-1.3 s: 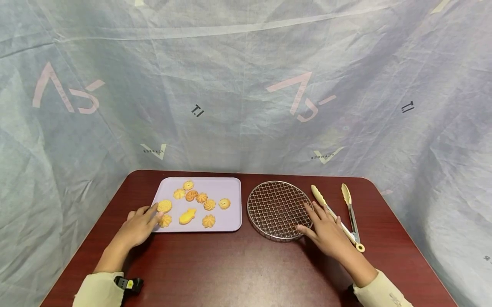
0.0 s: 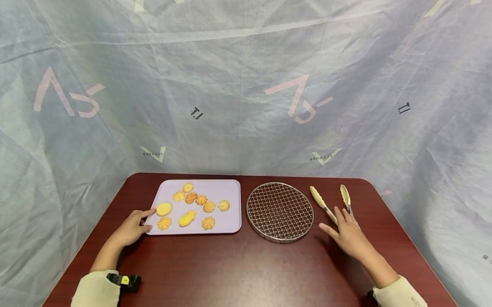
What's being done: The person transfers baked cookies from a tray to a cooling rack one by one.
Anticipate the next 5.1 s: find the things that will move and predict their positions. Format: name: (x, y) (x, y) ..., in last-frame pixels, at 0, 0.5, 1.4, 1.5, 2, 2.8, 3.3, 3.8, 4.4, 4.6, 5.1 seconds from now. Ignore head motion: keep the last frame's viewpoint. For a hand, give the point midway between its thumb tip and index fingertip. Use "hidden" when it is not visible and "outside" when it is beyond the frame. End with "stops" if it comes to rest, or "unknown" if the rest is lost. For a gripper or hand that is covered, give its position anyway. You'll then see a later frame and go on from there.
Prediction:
metal tongs with cream tips: (339, 211) (339, 211) (338, 210) (338, 211) (338, 210) (339, 208) (337, 206) (332, 205) (327, 204) (325, 204) (318, 204)
right hand: (329, 217) (339, 217) (343, 219) (343, 219) (345, 216) (343, 212) (340, 209) (337, 208) (334, 207) (331, 206) (323, 206)

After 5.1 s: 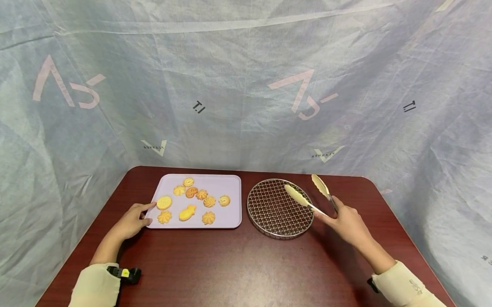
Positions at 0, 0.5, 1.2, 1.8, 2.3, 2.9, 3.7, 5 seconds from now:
metal tongs with cream tips: (319, 202) (310, 202) (298, 205) (289, 207) (278, 208) (265, 210) (256, 210) (246, 207)
right hand: (324, 204) (315, 205) (302, 206) (293, 209) (283, 209) (270, 211) (260, 211) (249, 208)

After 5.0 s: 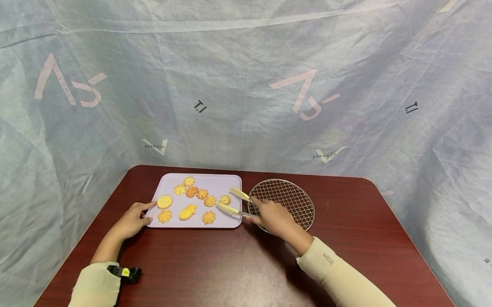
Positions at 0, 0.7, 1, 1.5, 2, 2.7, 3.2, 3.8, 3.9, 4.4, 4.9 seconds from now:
metal tongs with cream tips: (246, 207) (242, 209) (242, 210) (242, 209) (245, 209) (252, 205) (258, 204) (266, 205) (268, 204) (276, 204) (284, 205)
round cookie with dark center: (224, 200) (224, 200) (224, 202) (224, 201) (227, 199) (234, 196) (240, 195) (250, 193) (251, 193) (259, 194) (267, 195)
right hand: (249, 208) (246, 212) (246, 213) (246, 212) (249, 210) (256, 208) (263, 207) (271, 207) (273, 207) (282, 207) (288, 208)

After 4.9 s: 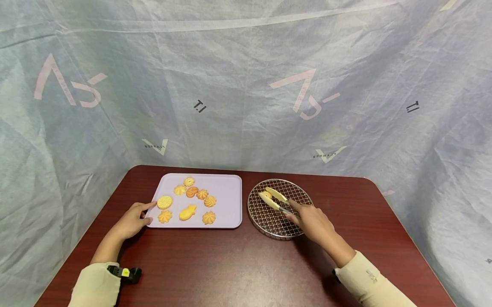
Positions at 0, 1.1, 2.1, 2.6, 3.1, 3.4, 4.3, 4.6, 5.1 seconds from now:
metal tongs with cream tips: (284, 206) (284, 207) (279, 206) (272, 206) (263, 207) (258, 207) (246, 209) (241, 210) (234, 209)
right hand: (289, 208) (290, 209) (286, 209) (278, 209) (268, 209) (264, 209) (251, 212) (246, 212) (238, 211)

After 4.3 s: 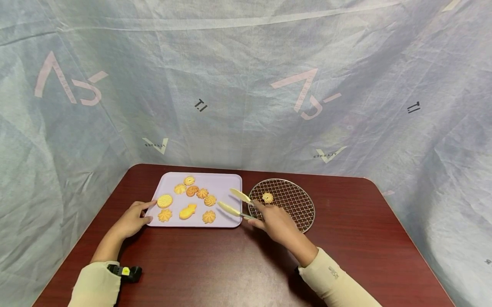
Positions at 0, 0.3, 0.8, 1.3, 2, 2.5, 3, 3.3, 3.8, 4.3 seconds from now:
metal tongs with cream tips: (246, 209) (241, 209) (235, 208) (229, 207) (226, 207) (226, 207) (229, 207) (232, 207) (236, 208) (243, 209)
golden ridged swirl cookie: (210, 200) (210, 200) (210, 200) (210, 200) (210, 200) (211, 198) (214, 198) (217, 198) (220, 199) (226, 200)
right hand: (251, 211) (246, 212) (238, 211) (232, 210) (229, 210) (230, 209) (233, 210) (237, 210) (240, 211) (247, 213)

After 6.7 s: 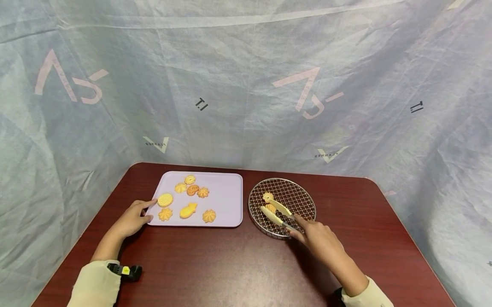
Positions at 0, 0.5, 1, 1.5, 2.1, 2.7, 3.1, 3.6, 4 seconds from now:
metal tongs with cream tips: (288, 221) (288, 219) (284, 219) (277, 218) (266, 218) (256, 218) (247, 218) (237, 219) (233, 218)
right hand: (293, 223) (294, 222) (291, 222) (283, 220) (272, 219) (261, 220) (252, 221) (243, 221) (238, 220)

